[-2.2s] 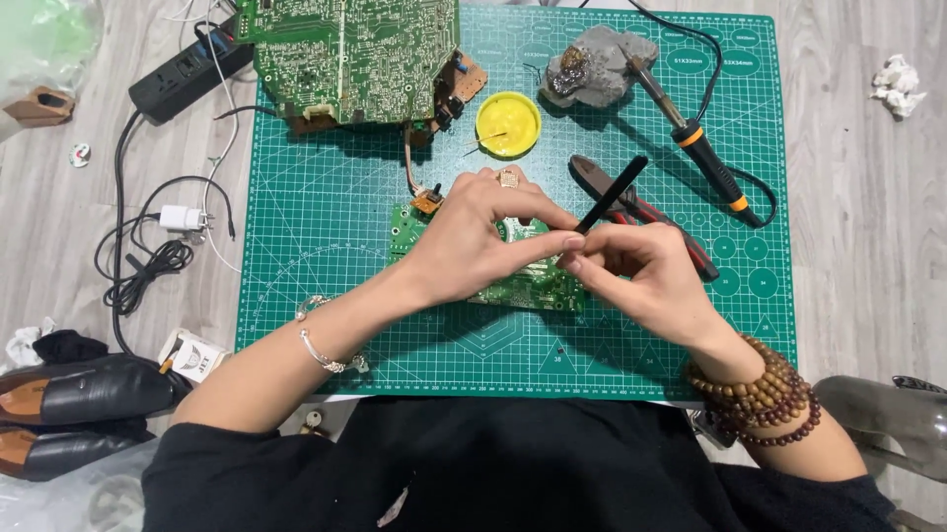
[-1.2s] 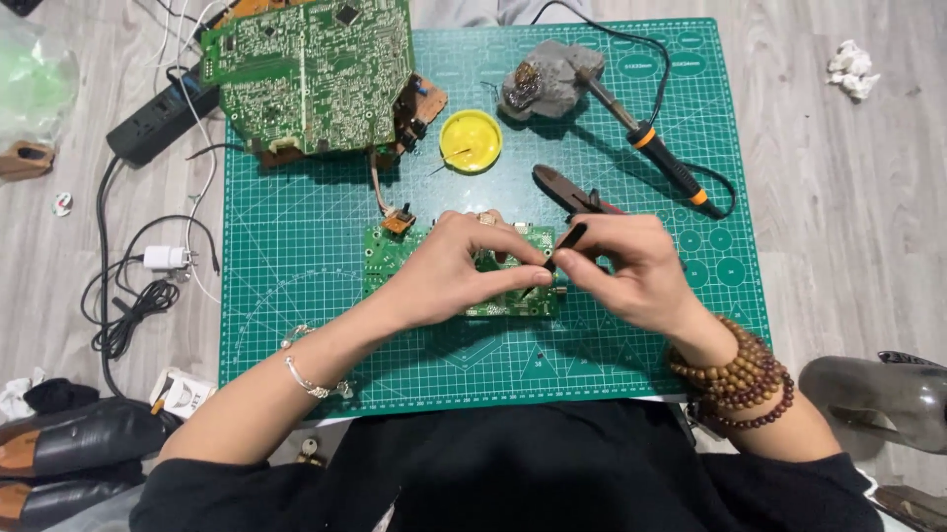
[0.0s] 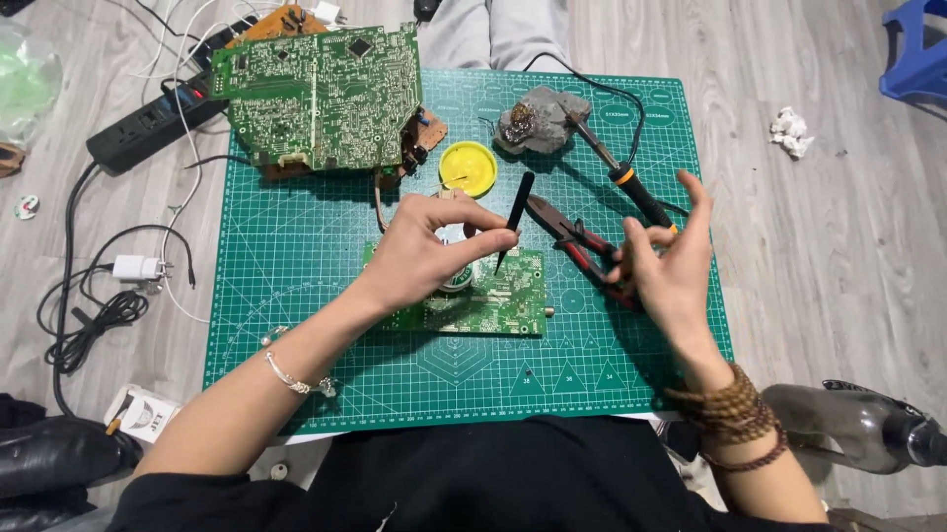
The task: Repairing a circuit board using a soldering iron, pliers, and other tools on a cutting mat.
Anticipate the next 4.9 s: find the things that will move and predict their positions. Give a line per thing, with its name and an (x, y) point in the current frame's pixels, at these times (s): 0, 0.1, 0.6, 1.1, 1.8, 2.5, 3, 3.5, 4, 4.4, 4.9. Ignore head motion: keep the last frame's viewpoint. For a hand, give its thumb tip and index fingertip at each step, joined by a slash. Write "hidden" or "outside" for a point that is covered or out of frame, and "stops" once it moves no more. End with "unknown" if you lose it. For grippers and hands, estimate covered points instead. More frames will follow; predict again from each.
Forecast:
black tweezers: (515, 219) (515, 217) (509, 214) (506, 209) (502, 212) (497, 219) (496, 218) (497, 221) (496, 227) (497, 235) (507, 258)
black and orange soldering iron: (624, 177) (624, 177) (696, 117) (737, 104) (679, 94) (622, 127) (621, 134) (609, 146) (603, 158) (618, 159) (660, 229)
left hand: (507, 240)/(514, 232) (507, 237)/(513, 232) (504, 234)/(508, 227) (503, 234)/(506, 224) (498, 238)/(503, 227) (494, 243)/(496, 232) (492, 242)/(497, 232) (494, 246)/(495, 237) (493, 251)/(494, 242) (493, 258)/(494, 249) (502, 274)/(497, 273)
right hand: (632, 223)/(687, 179) (630, 223)/(668, 175) (706, 141)/(715, 118) (787, 52)/(832, 53) (759, 51)/(732, 48) (650, 107)/(674, 110) (635, 125)/(649, 127) (619, 133)/(638, 147) (618, 146)/(635, 157) (642, 147)/(650, 154) (703, 217)/(687, 232)

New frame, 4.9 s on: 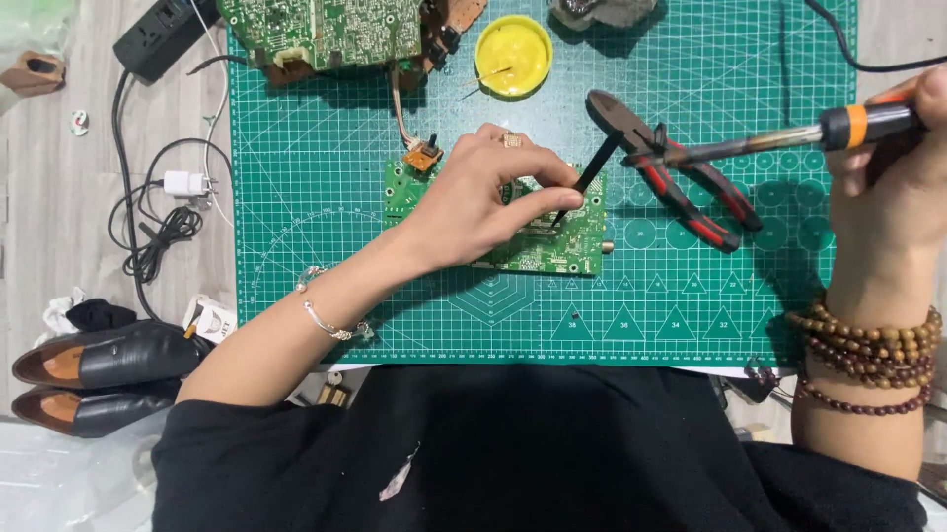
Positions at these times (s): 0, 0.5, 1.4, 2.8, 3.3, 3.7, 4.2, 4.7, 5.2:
black tweezers: (584, 180) (577, 169) (567, 153) (624, 165) stops
black and orange soldering iron: (855, 126) (826, 146) (789, 166) (766, 182) (759, 185) stops
left hand: (575, 205)/(569, 199) (567, 187)/(566, 186) (566, 176)/(564, 168) (618, 184)/(619, 180) (616, 189)/(618, 180) stops
right hand: (945, 86)/(901, 112) (900, 98)/(877, 114) (852, 109)/(840, 132) (813, 126)/(805, 142) (804, 131)/(796, 148) stops

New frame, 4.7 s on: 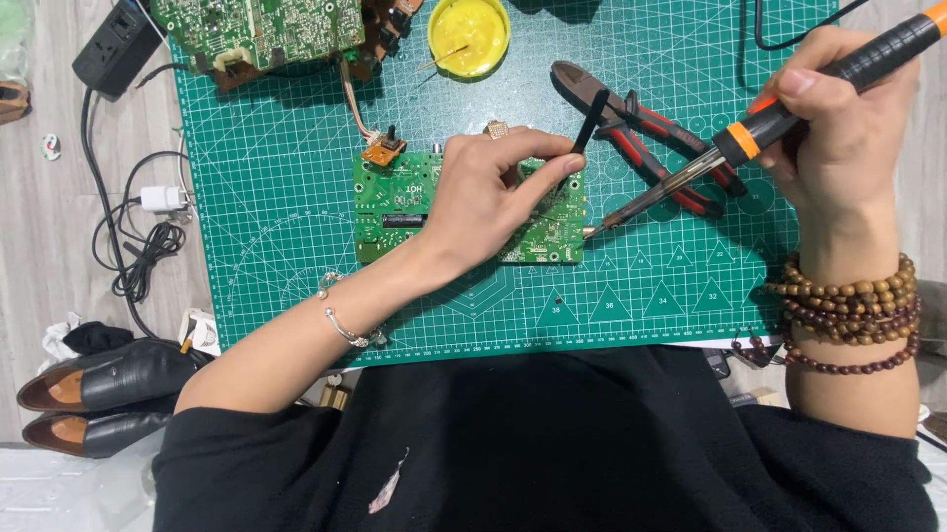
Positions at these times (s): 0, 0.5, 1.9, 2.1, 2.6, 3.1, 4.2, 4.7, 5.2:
black tweezers: (582, 142) (580, 142) (582, 146) (581, 145) (579, 142) (572, 129) (562, 118) (577, 156) (582, 165)
left hand: (576, 164)/(578, 156) (575, 164)/(577, 157) (573, 167)/(574, 156) (573, 166)/(574, 154) (572, 161)/(573, 149) (567, 151)/(567, 138) (564, 145)/(560, 135) (569, 178)/(571, 163) (573, 187)/(579, 175)

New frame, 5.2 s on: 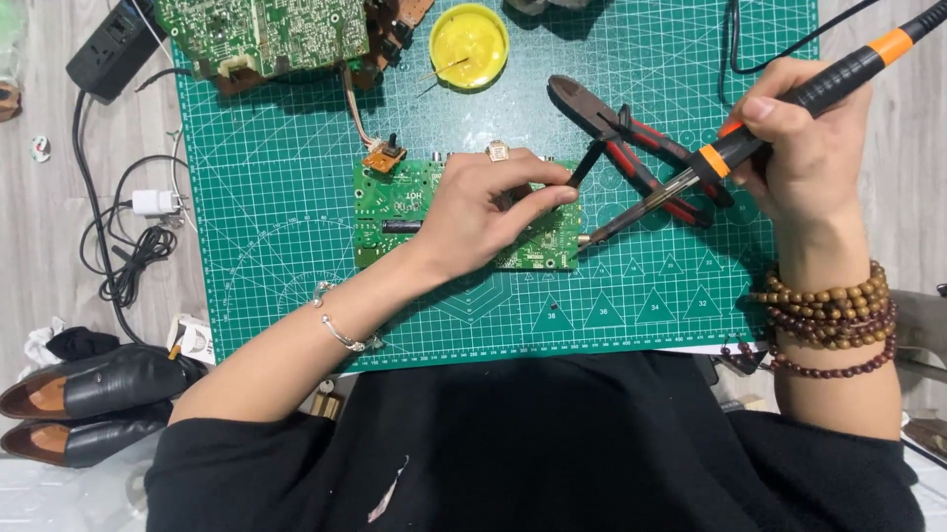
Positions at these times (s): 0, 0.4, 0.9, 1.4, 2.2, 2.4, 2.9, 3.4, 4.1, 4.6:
black tweezers: (577, 177) (571, 167) (578, 155) (573, 161) stops
black and orange soldering iron: (715, 161) (715, 158) (725, 152) (718, 155) (694, 162) stops
left hand: (568, 198)/(573, 187) (564, 187)/(570, 173) (570, 179)/(573, 168) (565, 184)/(569, 171) stops
right hand: (754, 104)/(750, 122) (750, 97)/(747, 119) (766, 100)/(761, 116) (756, 97)/(756, 117) (730, 106)/(732, 126) (725, 108)/(726, 127) (720, 110)/(723, 127) stops

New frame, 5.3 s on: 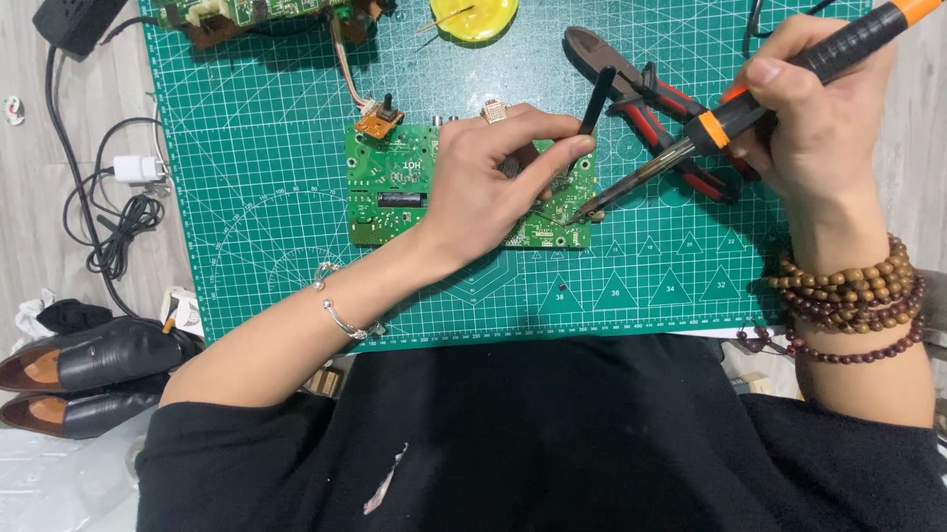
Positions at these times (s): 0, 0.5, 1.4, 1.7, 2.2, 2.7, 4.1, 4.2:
black tweezers: (587, 126) (589, 127) (581, 119) (579, 110) (579, 109) stops
left hand: (583, 150)/(588, 137) (584, 153)/(589, 141) (580, 147)/(581, 134) (574, 143)/(576, 129) (576, 142)/(574, 131) (570, 134)/(572, 121) stops

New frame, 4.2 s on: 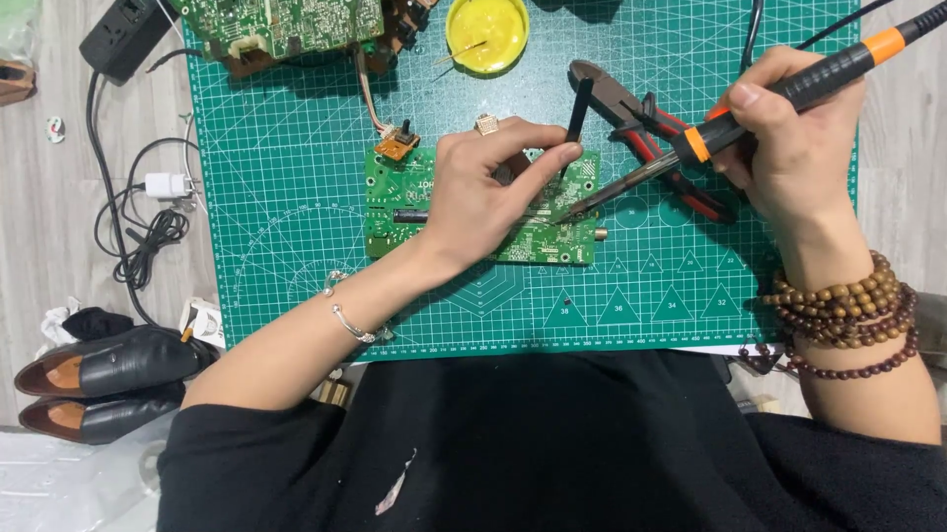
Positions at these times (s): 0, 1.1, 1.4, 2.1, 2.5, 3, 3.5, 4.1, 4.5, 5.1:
black tweezers: (576, 130) (573, 134) (574, 135) (570, 129) (557, 130) (576, 157) (594, 192) (581, 192) (573, 211) (585, 216)
black and orange soldering iron: (697, 143) (694, 147) (695, 148) (702, 144) (754, 124) (765, 123) (785, 106) (766, 116) (765, 118) (735, 143)
left hand: (571, 157)/(572, 145) (570, 157)/(571, 146) (568, 158)/(570, 147) (567, 155)/(569, 143) (554, 159)/(557, 157) (570, 183)/(564, 179) (580, 214)/(583, 198) (571, 214)/(584, 206) (564, 222)/(576, 211) (568, 227)/(590, 215)
right hand: (736, 92)/(741, 112) (729, 93)/(736, 114) (731, 96)/(737, 116) (740, 90)/(742, 111) (812, 67)/(805, 89) (824, 66)/(818, 87) (860, 57)/(860, 53) (827, 57)/(824, 72) (828, 57)/(830, 65) (781, 86)/(773, 106)

